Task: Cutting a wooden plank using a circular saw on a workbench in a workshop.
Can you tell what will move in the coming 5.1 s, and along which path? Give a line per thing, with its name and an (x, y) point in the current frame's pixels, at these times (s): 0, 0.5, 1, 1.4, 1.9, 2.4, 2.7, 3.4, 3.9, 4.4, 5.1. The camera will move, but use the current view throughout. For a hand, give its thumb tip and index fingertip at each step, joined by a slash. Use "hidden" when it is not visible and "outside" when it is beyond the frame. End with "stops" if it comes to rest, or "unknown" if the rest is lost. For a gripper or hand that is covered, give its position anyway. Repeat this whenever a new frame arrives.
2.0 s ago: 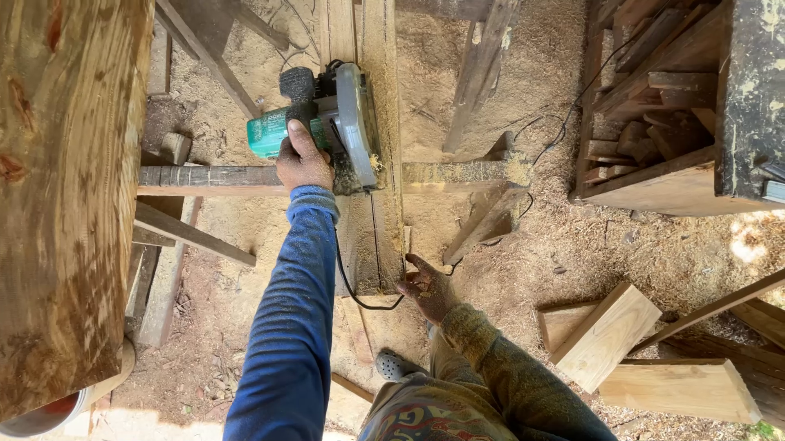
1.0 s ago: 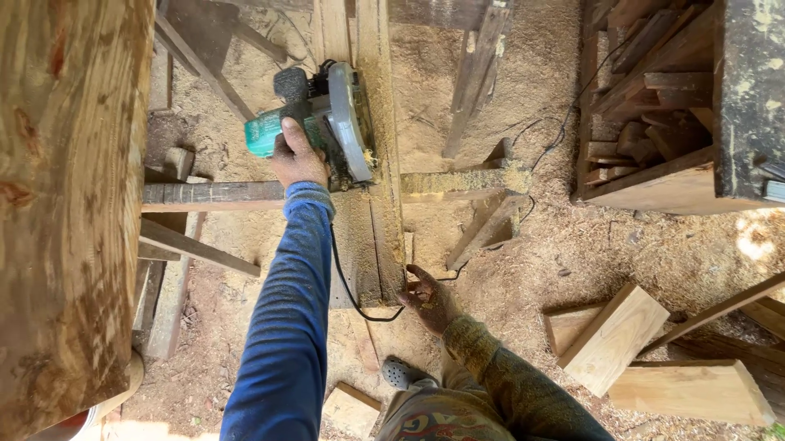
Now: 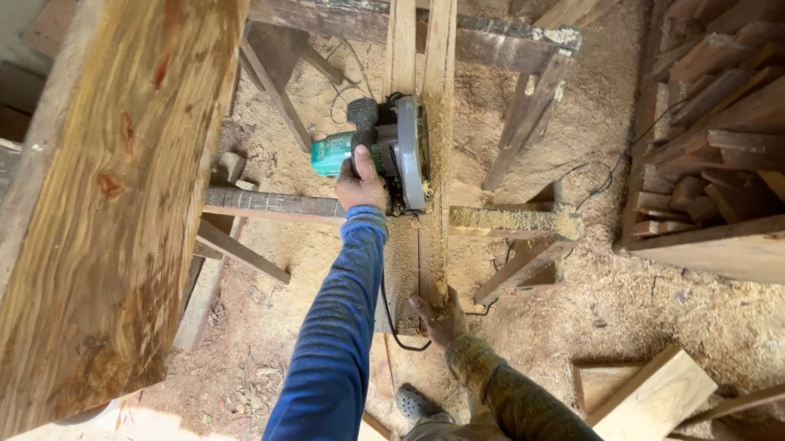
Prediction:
green and grey circular saw: (377, 153) (376, 150) (379, 149) (374, 189) (381, 278) (375, 360) (363, 381) (346, 387) (344, 392) (341, 401) (345, 386)
pale wooden plank: (423, 147) (422, 165) (422, 159) (419, 143) (422, 158) (414, 179) (421, 181) (422, 181) (421, 193) (425, 182) (423, 182)
left hand: (361, 147)/(369, 166) (358, 149)/(371, 170) (362, 148)/(374, 161) (355, 192)/(368, 208) (368, 295)/(382, 312) (360, 405)/(371, 399) (335, 419)/(353, 404) (305, 411)/(333, 400) (296, 415)/(328, 406) (293, 413)/(327, 406) (301, 413)/(328, 413)
right hand: (407, 300)/(430, 286) (412, 301)/(436, 286) (429, 285)/(434, 282) (445, 280)/(444, 279) (468, 280)/(451, 284) (452, 253)/(448, 253) (453, 245)/(443, 242) (439, 281)/(443, 269) (430, 311)/(432, 300) (432, 301)/(434, 294) (428, 300)/(426, 292)

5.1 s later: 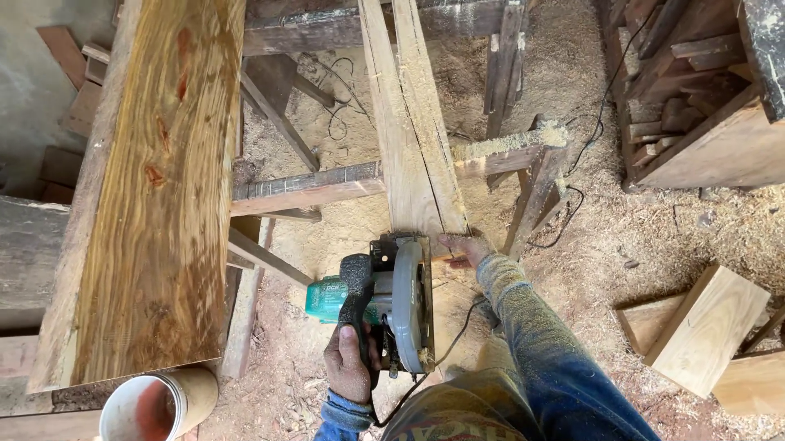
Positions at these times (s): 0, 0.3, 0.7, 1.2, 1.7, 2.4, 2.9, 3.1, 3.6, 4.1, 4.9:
green and grey circular saw: (378, 304) (378, 301) (377, 300) (380, 303) (377, 301) (385, 293) (384, 287) (385, 284) (388, 274) (391, 266) (394, 248)
pale wooden plank: (415, 141) (412, 139) (411, 149) (414, 138) (418, 138) (425, 144) (431, 140) (431, 140) (431, 140) (432, 135) (432, 132)
left hand: (344, 328)/(368, 330) (338, 331)/(365, 332) (327, 329)/(358, 332) (327, 324)/(359, 330) (328, 335)/(357, 332) (320, 328)/(352, 322) (314, 325)/(350, 320) (317, 321)/(351, 319) (322, 306)/(357, 304) (323, 295)/(360, 293) (332, 270)/(364, 273)

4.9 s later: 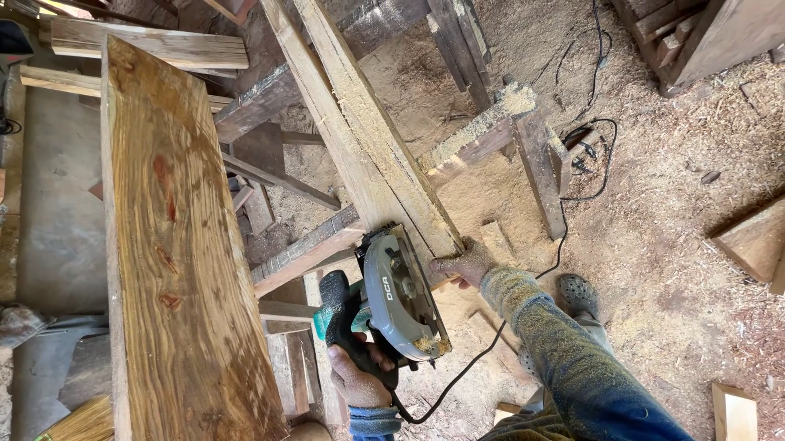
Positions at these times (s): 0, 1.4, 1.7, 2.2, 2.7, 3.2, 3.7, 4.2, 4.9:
green and grey circular saw: (380, 300) (369, 251) (366, 243) (360, 226) (355, 221) (351, 213) (346, 210) (336, 197) (336, 200)
pale wooden plank: (378, 169) (374, 150) (372, 148) (372, 146) (370, 144) (371, 144) (374, 152) (369, 168) (376, 190)
left hand: (326, 350)/(362, 336) (312, 292)/(349, 282) (309, 282)/(347, 274) (305, 265)/(335, 264) (303, 251)/(336, 250) (300, 236)/(334, 236) (303, 220)/(330, 220) (297, 217)/(324, 217) (304, 207)/(330, 213)
right hand: (431, 267)/(449, 257) (435, 266)/(450, 253) (434, 266)/(451, 254) (435, 269)/(452, 253) (438, 273)/(451, 260) (438, 272)/(452, 258) (437, 272)/(451, 259) (443, 276)/(451, 264) (460, 272)/(461, 256)

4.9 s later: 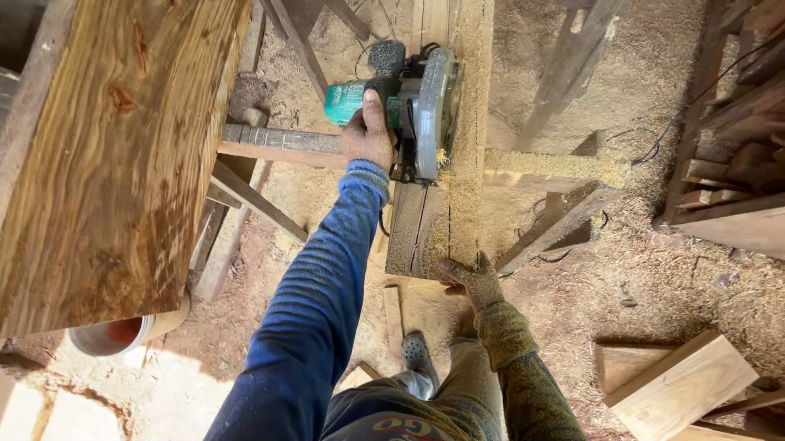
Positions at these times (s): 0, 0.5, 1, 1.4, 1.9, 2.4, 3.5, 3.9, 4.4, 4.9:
green and grey circular saw: (402, 110) (403, 103) (404, 103) (398, 107) (389, 181) (387, 181) (383, 190) (389, 187) (378, 184) (380, 187)
pale wooden plank: (451, 135) (439, 131) (444, 131) (440, 130) (426, 89) (432, 99) (371, 59) stops
left hand: (367, 91)/(383, 117) (375, 89)/(388, 111) (376, 89)/(391, 112) (377, 97)/(387, 126) (369, 186)/(378, 209) (344, 186)/(363, 200) (309, 197)/(348, 203) (322, 193)/(355, 201) (365, 199)/(371, 210) (361, 191)/(369, 205)
right hand: (453, 262)/(456, 245) (447, 264)/(451, 253) (449, 264)/(450, 255) (454, 279)/(451, 261) (457, 257)/(455, 254) (482, 271)/(472, 255) (459, 295)/(452, 294) (461, 311)/(455, 315) (532, 374)/(535, 383) (521, 391)/(526, 394)

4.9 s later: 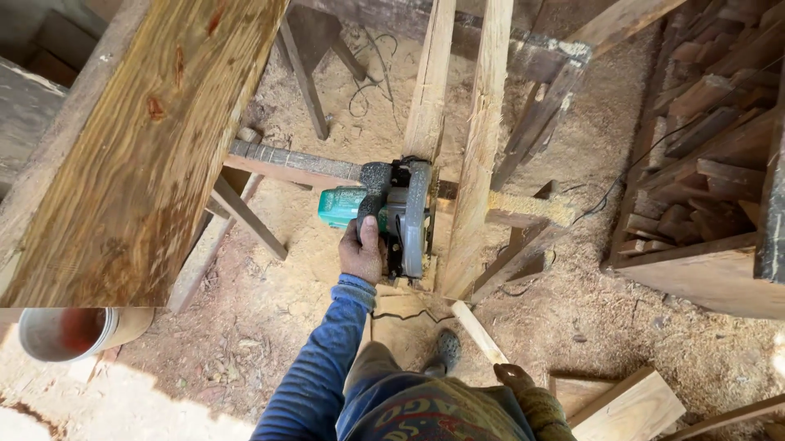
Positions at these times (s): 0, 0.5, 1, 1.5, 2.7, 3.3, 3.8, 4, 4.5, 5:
green and grey circular saw: (386, 218) (384, 222) (387, 249) (335, 274) (347, 296) (361, 318) (362, 316) (362, 316) (364, 311) (359, 303)
left hand: (370, 221)/(375, 234) (364, 229)/(372, 240) (362, 237)/(377, 258) (291, 272)/(325, 282) (315, 293)/(342, 306) (335, 321)/(356, 332) (332, 334)/(352, 345) (325, 332)/(349, 343) (324, 328)/(349, 339) (321, 323)/(345, 331)
right hand: (493, 409)/(496, 413) (489, 415)/(493, 414) (508, 376)/(510, 374) (440, 350)/(440, 327) (410, 357)/(416, 334) (400, 391)/(411, 369) (404, 385)/(401, 370) (406, 383)/(401, 363) (399, 360)/(402, 347) (399, 338)/(400, 326)

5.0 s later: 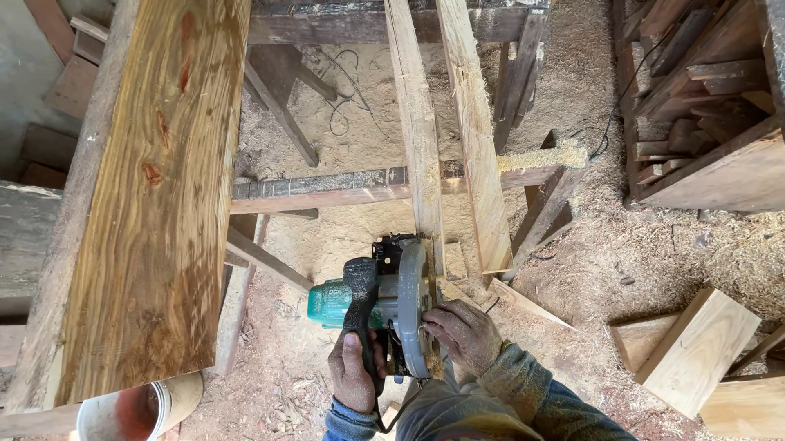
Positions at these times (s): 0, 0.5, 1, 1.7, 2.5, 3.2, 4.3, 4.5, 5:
green and grey circular saw: (380, 304) (382, 297) (381, 291) (381, 278) (384, 255) (389, 237) (391, 205) (393, 197) (395, 183)
pale wooden plank: (423, 159) (423, 159) (421, 151) (418, 148) (423, 138) (430, 136) (433, 113) (435, 109) (435, 105)
left hand: (347, 333)/(374, 336) (347, 329)/(374, 330) (345, 325)/(374, 323) (347, 312)/(374, 309) (348, 284)/(373, 287) (351, 259)/(376, 263) (353, 218)/(377, 228) (353, 209)/(378, 219) (355, 193)/(380, 205)
right hand: (429, 328)/(427, 316) (428, 329)/(429, 307) (441, 275)/(443, 249) (442, 278)/(438, 256) (444, 275)/(442, 253) (441, 270)/(441, 252) (449, 279)/(446, 255) (455, 279)/(445, 257) (458, 282)/(448, 254)

